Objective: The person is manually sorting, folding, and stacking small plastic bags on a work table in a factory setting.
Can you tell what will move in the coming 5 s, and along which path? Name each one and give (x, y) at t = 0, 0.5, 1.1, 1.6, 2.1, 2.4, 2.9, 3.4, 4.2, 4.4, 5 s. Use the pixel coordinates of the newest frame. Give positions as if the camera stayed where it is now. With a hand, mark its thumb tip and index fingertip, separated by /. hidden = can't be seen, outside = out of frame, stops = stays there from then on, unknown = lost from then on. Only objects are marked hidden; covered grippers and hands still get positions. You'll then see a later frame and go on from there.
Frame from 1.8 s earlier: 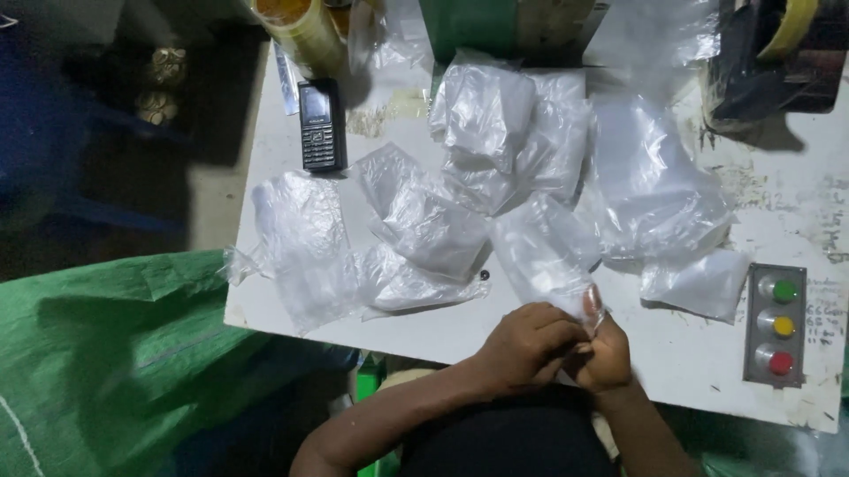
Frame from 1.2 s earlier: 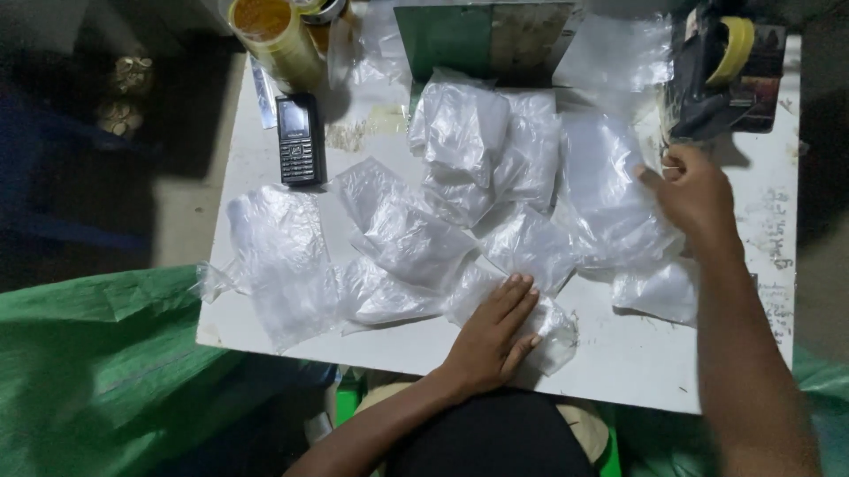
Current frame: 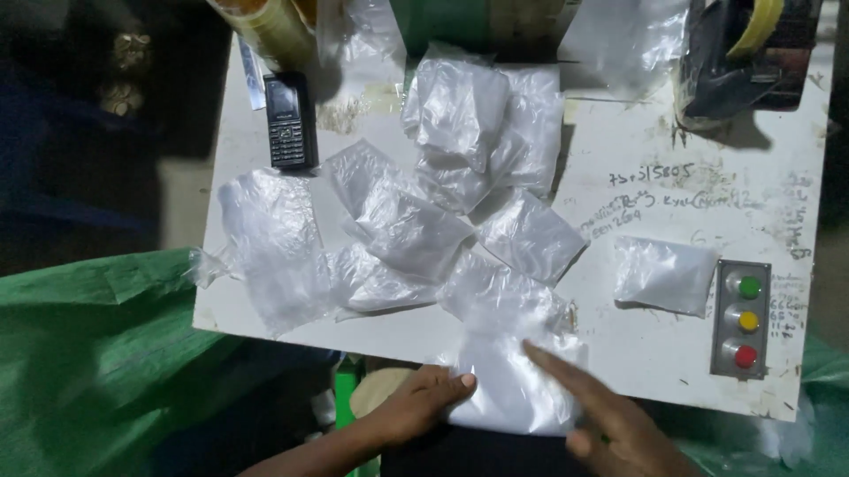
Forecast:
stack of clear plastic bags: (515, 387) (489, 425) (524, 330) (521, 331) (551, 306) (680, 304) (549, 332) (520, 341) (518, 344) (556, 339) (568, 304)
single clear plastic bag: hidden hidden hidden hidden (325, 288) (502, 311) (483, 309) (496, 305) (501, 367) (520, 366) (525, 313)
left hand: (476, 378)/(438, 407) (517, 401)/(546, 360) (496, 344)/(495, 304) (353, 281)/(347, 274) (317, 300)/(328, 297) (478, 281)/(487, 299) (467, 286)/(469, 287) (505, 302)/(493, 303) (498, 304)/(485, 305) (495, 322)/(493, 321) (511, 291)/(530, 282)
right hand: (568, 417)/(540, 340) (517, 457)/(468, 391) (537, 345)/(543, 332) (505, 358)/(526, 306) (572, 322)/(555, 294) (636, 314)/(660, 303) (568, 361)/(557, 315) (521, 379)/(518, 314) (523, 368)/(521, 331) (617, 329)/(569, 324) (558, 301)/(558, 273)

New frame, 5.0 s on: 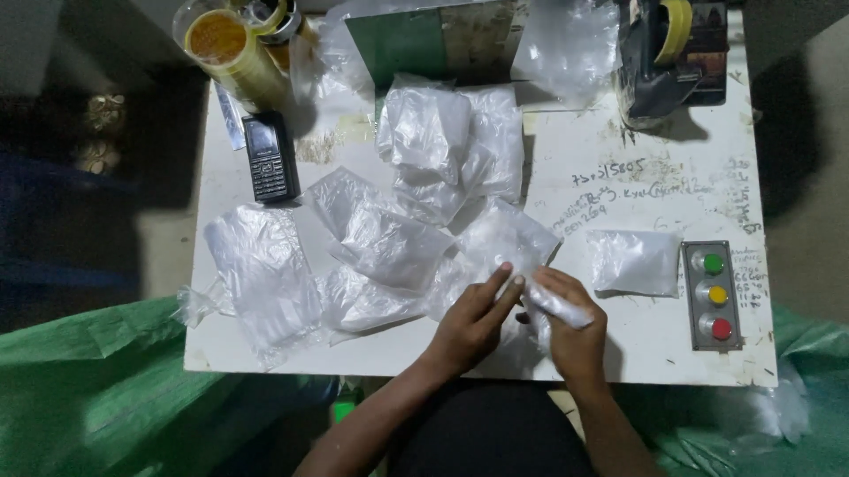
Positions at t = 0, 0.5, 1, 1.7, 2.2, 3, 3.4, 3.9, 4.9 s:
stack of clear plastic bags: (550, 305) (510, 284) (531, 281) (505, 311) (521, 312) (510, 336) (504, 332) (464, 295) (521, 289)
single clear plastic bag: (511, 318) (503, 275) (528, 275) (505, 311) (521, 312) (510, 336) (504, 332) (464, 295) (521, 289)
left hand: (496, 298)/(512, 287) (538, 334)/(538, 324) (558, 369)/(565, 362) (504, 320)/(499, 279) (522, 316)/(529, 316) (499, 298)/(498, 297) (503, 319)/(490, 306) (455, 304)/(447, 310) (505, 298)/(500, 300)
right hand: (540, 303)/(537, 276) (529, 308)/(529, 292) (558, 319)/(547, 313) (531, 327)/(520, 285) (592, 297)/(588, 257) (520, 290)/(514, 288) (511, 314)/(514, 318) (730, 62)/(712, 65) (516, 298)/(514, 263)

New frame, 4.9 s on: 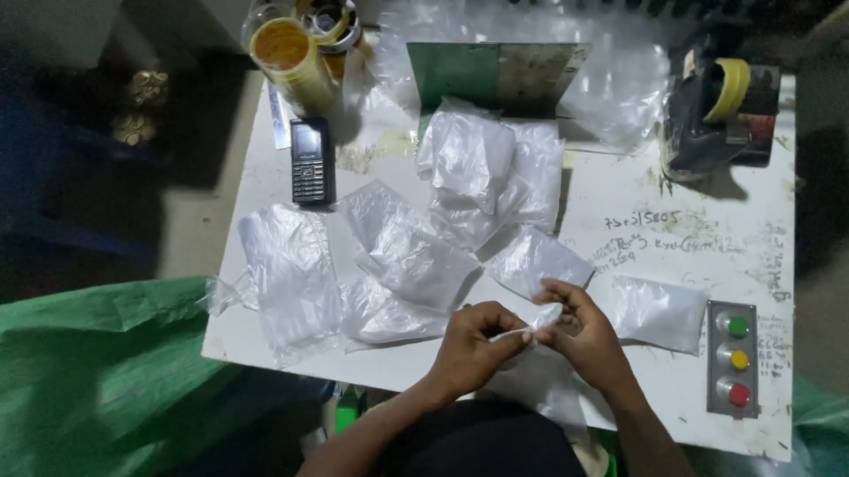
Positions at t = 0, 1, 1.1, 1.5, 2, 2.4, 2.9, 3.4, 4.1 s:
clear packet of folded plastic bags: (537, 384) (526, 360) (523, 349) (511, 357) (506, 377) (498, 363) (469, 341) (515, 316) (495, 334)
stack of clear plastic bags: (541, 322) (525, 255) stops
single clear plastic bag: (541, 322) (525, 255) stops
left hand: (527, 332)/(522, 334) (498, 320)/(503, 324) (481, 324)/(489, 316) (508, 327)/(508, 310) (502, 350)/(494, 344) (490, 344)/(482, 351) (452, 341)/(448, 345) (531, 343)/(529, 352) (368, 134)/(365, 130)
right hand: (536, 331)/(537, 294) (559, 386)/(547, 354) (543, 369)/(547, 350) (524, 330)/(525, 306) (516, 343)/(519, 344) (627, 254)/(617, 246) (746, 132)/(740, 136) (545, 328)/(554, 344) (632, 173)/(652, 167)

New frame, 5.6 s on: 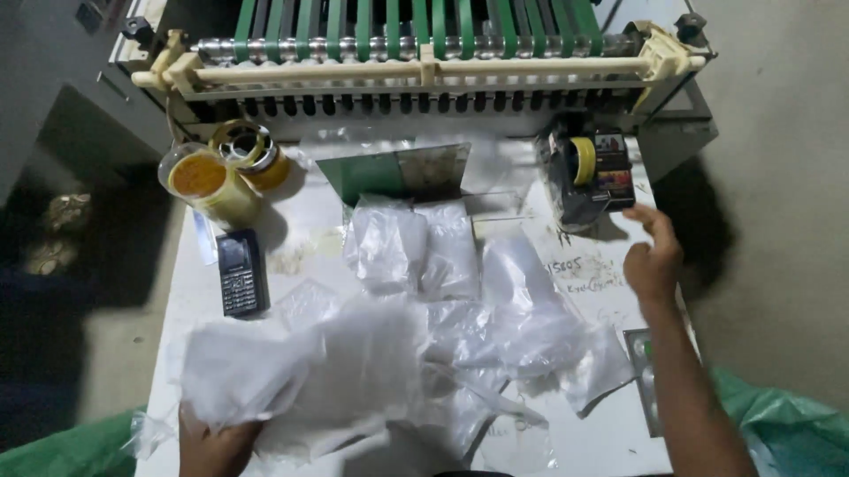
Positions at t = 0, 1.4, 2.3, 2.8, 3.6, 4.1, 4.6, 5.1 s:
stack of clear plastic bags: (305, 371) (488, 474) outside (477, 389) (436, 461) (535, 388) (452, 445) (495, 430)
single clear plastic bag: hidden hidden hidden hidden (258, 450) (337, 428) (398, 447) (416, 434)
left hand: (272, 396)/(238, 359) outside outside/(523, 468) (409, 408)/(420, 398) (248, 413)/(238, 414) (327, 421)/(339, 404) (404, 432)/(387, 394) (400, 414)/(396, 414)
right hand: (641, 250)/(629, 211) (553, 474)/(540, 450) outside (514, 424)/(520, 437) (453, 462)/(450, 419) (550, 405)/(558, 382) (511, 471)/(464, 436) (517, 432)/(500, 393)

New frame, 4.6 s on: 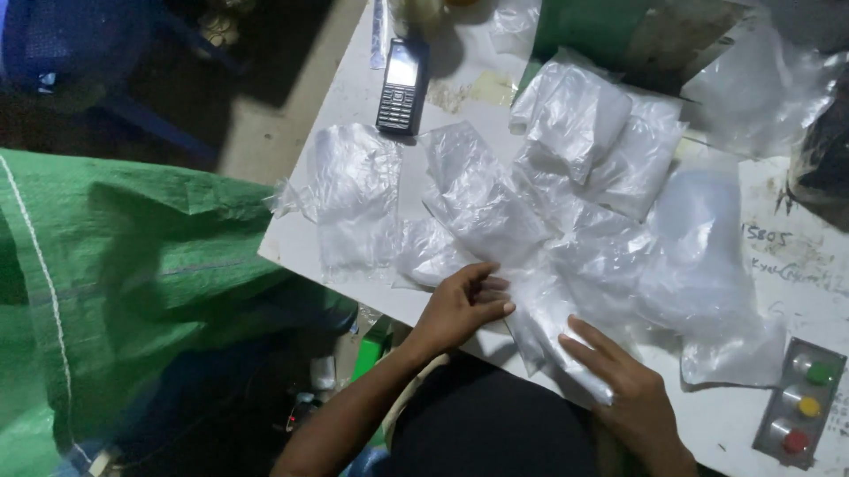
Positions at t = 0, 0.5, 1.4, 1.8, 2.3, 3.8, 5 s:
stack of clear plastic bags: (564, 338) (631, 346) (552, 352) (593, 338) (638, 326) (531, 263) (531, 263)
single clear plastic bag: (511, 311) (538, 309) (533, 303) (570, 327) (634, 277) (531, 263) (531, 263)
stack of clear plastic bags: (696, 252) (696, 252) (696, 252) (696, 252) (696, 252) (694, 255) (581, 384)
left hand: (512, 304)/(500, 266) (513, 287)/(509, 285) (506, 309)/(505, 302) (521, 304)/(565, 270) (612, 323)/(614, 316) (525, 280)/(519, 260) (577, 369)/(577, 364)
right hand: (591, 392)/(564, 338) (629, 362)/(626, 319) (549, 369)/(543, 333) (603, 371)/(571, 314) (601, 329)/(619, 310) (683, 246)/(761, 224) (680, 414)/(648, 342)

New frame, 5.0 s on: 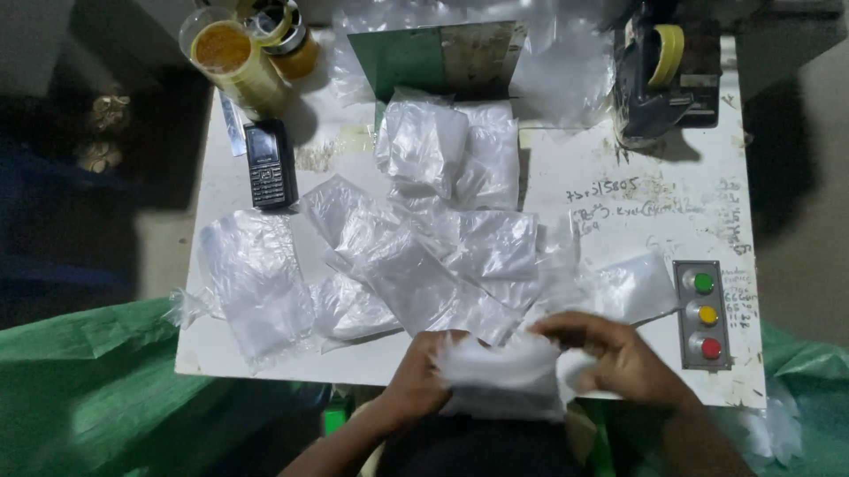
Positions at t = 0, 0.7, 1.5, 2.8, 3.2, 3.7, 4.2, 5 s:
stack of clear plastic bags: (501, 378) (548, 404) (472, 431) (504, 340) (529, 345) (505, 364) (484, 356) (497, 378)
single clear plastic bag: hidden hidden hidden hidden (300, 333) (425, 353) (426, 339) (452, 339)
left hand: (489, 366)/(489, 361) (507, 377)/(506, 356) (446, 402)/(448, 358) (325, 291)/(314, 287) (273, 311)/(274, 311) (409, 313)/(435, 311) (403, 324)/(402, 319) (450, 339)/(429, 338)
right hand: (582, 372)/(546, 315) (554, 382)/(527, 347) (510, 450)/(449, 416) (499, 354)/(499, 308) (526, 353)/(525, 324) (510, 380)/(507, 344) (480, 381)/(475, 341) (498, 408)/(483, 358)

